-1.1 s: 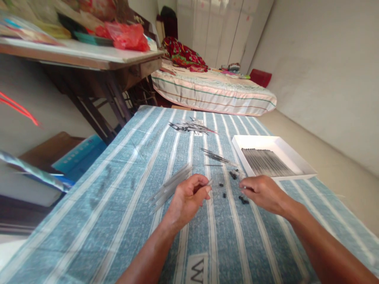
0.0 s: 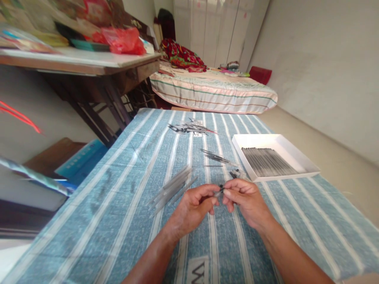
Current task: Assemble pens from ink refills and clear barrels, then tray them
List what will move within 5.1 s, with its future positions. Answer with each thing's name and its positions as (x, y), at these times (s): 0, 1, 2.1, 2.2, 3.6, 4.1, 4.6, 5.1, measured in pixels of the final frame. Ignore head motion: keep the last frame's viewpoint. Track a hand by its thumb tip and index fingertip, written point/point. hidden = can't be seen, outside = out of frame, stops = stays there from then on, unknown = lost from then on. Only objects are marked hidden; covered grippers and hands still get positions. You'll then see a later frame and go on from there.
clear pen barrel: (212, 196) (211, 198) (213, 202) (213, 203) (215, 205) (216, 204) (216, 201) (209, 194)
small black end plug: (222, 189) (220, 193) (220, 200) hidden hidden hidden hidden (217, 185)
left hand: (217, 201)/(222, 193) (217, 203)/(223, 199) (215, 209)/(219, 207) (216, 211)/(220, 208) (219, 211)/(221, 209) (217, 210)/(218, 210) (214, 207)/(215, 214) (213, 199)/(209, 205)
right hand: (225, 191)/(224, 189) (221, 194)/(221, 194) (220, 200)/(223, 207) (220, 199)/(226, 211) (218, 197)/(225, 210) (218, 202)/(223, 208) (219, 194)/(225, 202) (248, 183)/(249, 188)

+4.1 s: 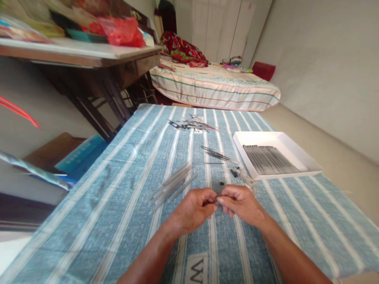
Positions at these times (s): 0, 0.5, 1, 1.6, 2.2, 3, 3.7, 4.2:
clear pen barrel: (216, 202) (216, 199) (209, 192) (203, 187) (204, 190) (203, 189) (205, 183) (270, 151)
small black end plug: hidden hidden (217, 183) (197, 168) (188, 168) (187, 169) (192, 169) (262, 139)
clear pen cap: hidden hidden (249, 182) (245, 189) (220, 209) (216, 204) (214, 195) hidden
left hand: (217, 208)/(218, 208) (213, 204)/(214, 211) (213, 197)/(209, 202) (209, 185)/(205, 185) (205, 182)/(203, 184) (207, 181)/(204, 185) (212, 182)/(211, 186) (213, 184)/(211, 184)
right hand: (218, 200)/(223, 205) (220, 192)/(225, 200) (249, 181)/(250, 186) (248, 193)/(246, 196) (222, 216)/(226, 221) (216, 207)/(217, 214) (216, 201)/(223, 213) (273, 161)/(274, 165)

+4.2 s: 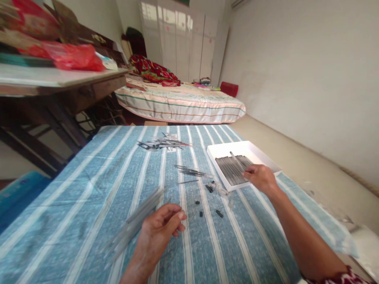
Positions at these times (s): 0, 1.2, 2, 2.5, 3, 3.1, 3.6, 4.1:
left hand: (184, 212)/(183, 212) (190, 219)/(188, 222) (190, 223)/(187, 228) (189, 225)/(188, 230) (190, 226)/(189, 231) stops
right hand: (243, 173)/(245, 176) (242, 171)/(244, 175) (219, 158)/(220, 162) (218, 158)/(223, 164) (213, 159)/(219, 165) stops

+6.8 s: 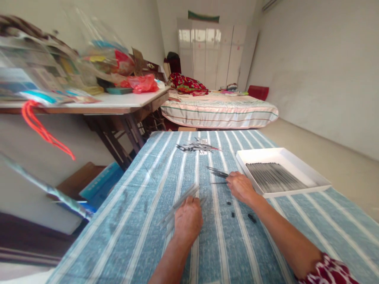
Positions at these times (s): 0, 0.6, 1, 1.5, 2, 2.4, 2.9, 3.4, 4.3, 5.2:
clear pen barrel: (201, 201) (199, 200) (199, 200) (199, 203) (199, 203) (200, 203) (202, 203) (203, 199) (210, 204) (212, 210)
black ink refill: (220, 183) (219, 183) (216, 188) (215, 191) (215, 192) (216, 192) hidden hidden hidden hidden
small black end plug: (229, 204) (229, 204) (229, 204) (229, 204) (229, 204) (229, 204) hidden hidden (220, 197) (222, 204)
left hand: (197, 207)/(199, 207) (200, 203)/(202, 205) (200, 204)/(204, 203) (203, 206)/(207, 206) (201, 205)/(205, 207) (202, 205)/(206, 208) (209, 206)/(211, 207) (209, 203)/(210, 198) (214, 208)/(216, 205) (216, 214)/(220, 216)
right hand: (229, 183)/(230, 187) (226, 184)/(225, 187) (226, 184)/(224, 189) (224, 186)/(225, 191) (225, 185)/(227, 191) (226, 186)/(228, 191) (215, 196)/(218, 198) (231, 201)/(233, 206) (219, 199)/(221, 196) (222, 208)/(220, 206)

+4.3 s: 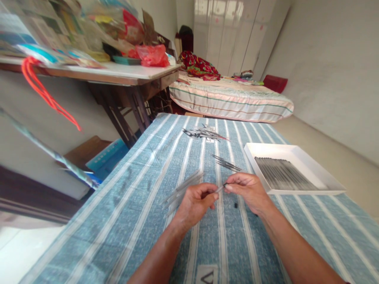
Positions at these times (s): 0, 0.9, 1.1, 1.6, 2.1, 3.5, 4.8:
clear pen barrel: (215, 192) (216, 197) (217, 198) (217, 198) (218, 199) (219, 202) (213, 187)
small black end plug: (224, 185) (225, 193) (225, 194) (224, 195) hidden hidden (219, 176)
left hand: (218, 196)/(221, 193) (220, 202)/(224, 204) (220, 203)/(223, 206) (218, 202)/(222, 206) (219, 203)/(222, 207) (219, 205)/(221, 211) (217, 192)/(214, 198)
right hand: (225, 188)/(227, 185) (226, 197)/(224, 194) (226, 197)/(225, 199) (225, 195)/(226, 197) (224, 192)/(229, 204) (223, 195)/(230, 205) (274, 207)/(268, 207)

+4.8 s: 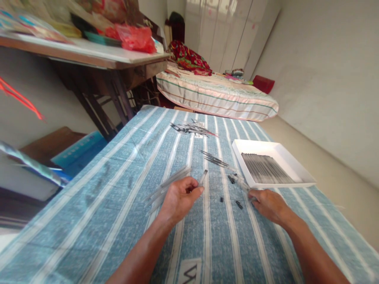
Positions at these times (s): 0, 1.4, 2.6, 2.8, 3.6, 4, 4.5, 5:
clear pen barrel: (199, 183) (195, 184) (196, 187) (197, 189) (237, 181) (270, 163) stops
small black end plug: (205, 172) (185, 165) (184, 169) (184, 171) (228, 169) (263, 152) hidden hidden
clear pen cap: (251, 197) (232, 209) (208, 203) (208, 205) hidden hidden hidden hidden
left hand: (203, 189)/(200, 194) (200, 182)/(199, 184) (203, 184)/(201, 188) (204, 185)/(202, 188) (212, 185)/(209, 188) (212, 185)/(207, 190) (208, 186)/(206, 191) (208, 187)/(205, 191)
right hand: (257, 201)/(251, 201) (238, 212)/(241, 215) (209, 208)/(210, 212) (209, 207)/(211, 213) (242, 184)/(238, 189) (274, 169)/(273, 174) (270, 168)/(271, 174) (268, 166)/(269, 173)

